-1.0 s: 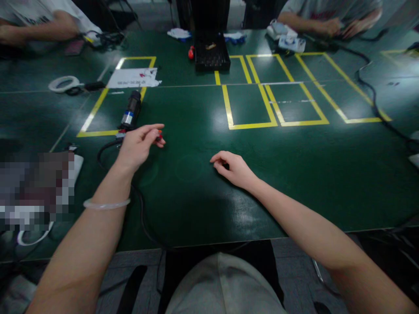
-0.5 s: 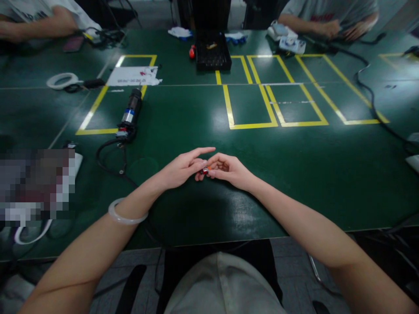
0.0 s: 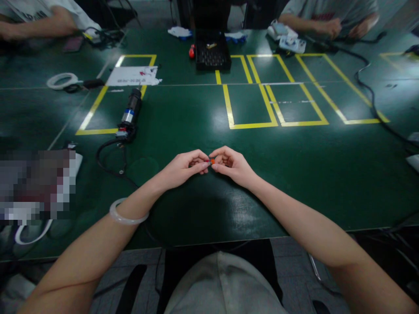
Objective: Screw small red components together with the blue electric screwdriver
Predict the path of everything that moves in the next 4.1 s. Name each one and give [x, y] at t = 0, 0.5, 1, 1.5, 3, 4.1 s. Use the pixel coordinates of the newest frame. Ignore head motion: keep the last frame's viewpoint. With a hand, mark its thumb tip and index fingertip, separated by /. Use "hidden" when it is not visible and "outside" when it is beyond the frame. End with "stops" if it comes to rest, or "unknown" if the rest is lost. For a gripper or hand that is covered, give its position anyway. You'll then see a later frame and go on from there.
black and blue electric screwdriver: [130, 113] [130, 113] [130, 113] [130, 113] [195, 129] [215, 137]
left hand: [210, 165]/[210, 165] [211, 166]/[210, 162] [211, 170]/[209, 164] [194, 151]/[195, 151] [185, 155]/[181, 143] [211, 167]/[202, 156]
right hand: [211, 167]/[211, 158] [212, 167]/[211, 161] [210, 171]/[211, 166] [213, 169]/[211, 165] [213, 168]/[213, 164] [216, 162]/[217, 159]

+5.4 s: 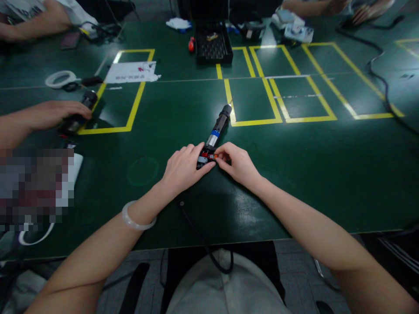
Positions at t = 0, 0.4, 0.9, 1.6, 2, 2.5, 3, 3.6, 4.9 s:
black and blue electric screwdriver: [215, 136] [214, 136] [213, 135] [164, 112] [153, 110] stops
small red switch component: [213, 157] [211, 156] [208, 158] [162, 132] [153, 128] [150, 123] [198, 150] [211, 164] [214, 159]
left hand: [213, 163]/[203, 145] [214, 160]/[204, 146] [210, 160]/[200, 147] [169, 133]/[155, 127] [158, 129]/[142, 118] [154, 125]/[147, 126] [198, 146]/[204, 149] [211, 161]/[205, 174] [186, 140]/[184, 133]
right hand: [218, 160]/[217, 159] [217, 158]/[213, 158] [221, 159]/[215, 157] [220, 160]/[215, 162] [220, 161]/[215, 162] [219, 160]/[215, 163] [218, 162]/[213, 160] [214, 168]/[209, 163] [216, 164]/[216, 160]

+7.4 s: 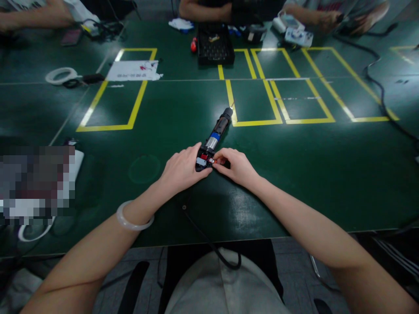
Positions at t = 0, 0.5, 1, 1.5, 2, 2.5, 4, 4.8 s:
black and blue electric screwdriver: [215, 139] [215, 137] [202, 127] [162, 113] [157, 111] stops
small red switch component: [212, 161] [208, 159] [190, 148] [154, 134] [151, 130] [192, 151] [217, 160] [216, 158]
left hand: [210, 167]/[202, 145] [210, 162]/[201, 148] [196, 151]/[183, 135] [166, 133]/[145, 123] [159, 129]/[150, 130] [193, 144]/[191, 152] [216, 165]/[212, 162] [214, 162]/[213, 157]

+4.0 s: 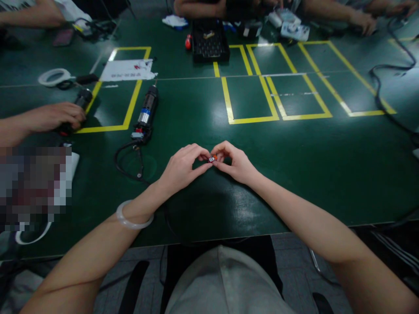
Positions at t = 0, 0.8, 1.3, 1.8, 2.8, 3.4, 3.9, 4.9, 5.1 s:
black and blue electric screwdriver: [145, 113] [145, 113] [145, 113] [145, 113] [145, 113] [145, 113] [145, 113] [157, 120] [180, 127]
left hand: [212, 163]/[208, 161] [210, 160]/[209, 155] [210, 161]/[211, 159] [212, 162]/[212, 158] [213, 161]/[209, 159] [213, 160]/[210, 171] [169, 130]/[164, 121] [169, 144]/[155, 138] [188, 155]/[174, 146]

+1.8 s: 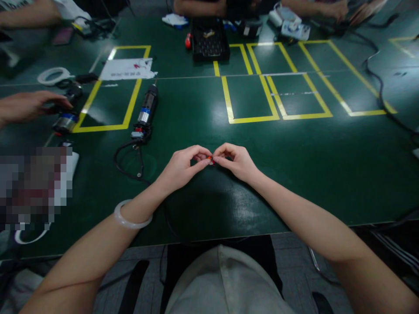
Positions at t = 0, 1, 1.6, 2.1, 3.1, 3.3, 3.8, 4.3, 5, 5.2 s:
black and blue electric screwdriver: [145, 113] [145, 113] [145, 113] [145, 113] [157, 119] [181, 126] [205, 139] stops
small red switch component: [212, 160] [212, 157] [212, 159] [211, 155] [209, 157] [211, 155] [213, 162] [210, 165] [204, 164] [204, 163]
left hand: [212, 161]/[212, 157] [213, 161]/[209, 159] [213, 159]/[210, 170] [169, 129]/[164, 120] [169, 144]/[154, 137] [188, 154]/[174, 145] [208, 169]/[195, 159] [209, 171]/[197, 155] [211, 167]/[196, 156] [209, 165]/[195, 157]
right hand: [213, 159]/[214, 159] [211, 162]/[213, 153] [208, 166]/[210, 160] [214, 160]/[210, 154] [212, 161]/[211, 155] [213, 160]/[213, 155] [217, 166]/[218, 163] [214, 171]/[215, 168] [216, 170]/[207, 164] [214, 169]/[206, 163]

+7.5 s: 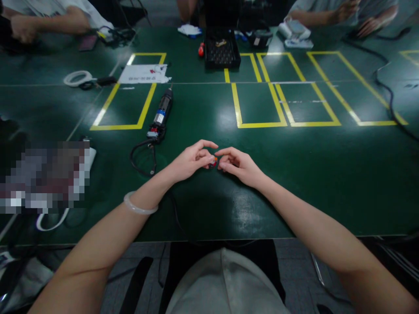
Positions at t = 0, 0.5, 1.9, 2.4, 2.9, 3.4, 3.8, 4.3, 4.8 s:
black and blue electric screwdriver: [161, 115] [161, 115] [161, 115] [161, 115] [161, 115] [161, 115] [160, 114] [162, 114] [199, 128]
small red switch component: [214, 160] [221, 159] [221, 159] [221, 159] [222, 158] [221, 158] stops
left hand: [217, 159]/[218, 149] [221, 163]/[217, 158] [221, 162]/[221, 157] [221, 160]/[220, 157] [219, 162]/[219, 158] [209, 152]/[208, 148] [167, 138]/[148, 127] [168, 136]/[157, 134] [199, 153]/[187, 144]
right hand: [219, 167]/[215, 157] [219, 166]/[221, 156] [221, 161]/[223, 157] [222, 158]/[225, 159] [224, 163]/[223, 156] [223, 163]/[223, 160] stops

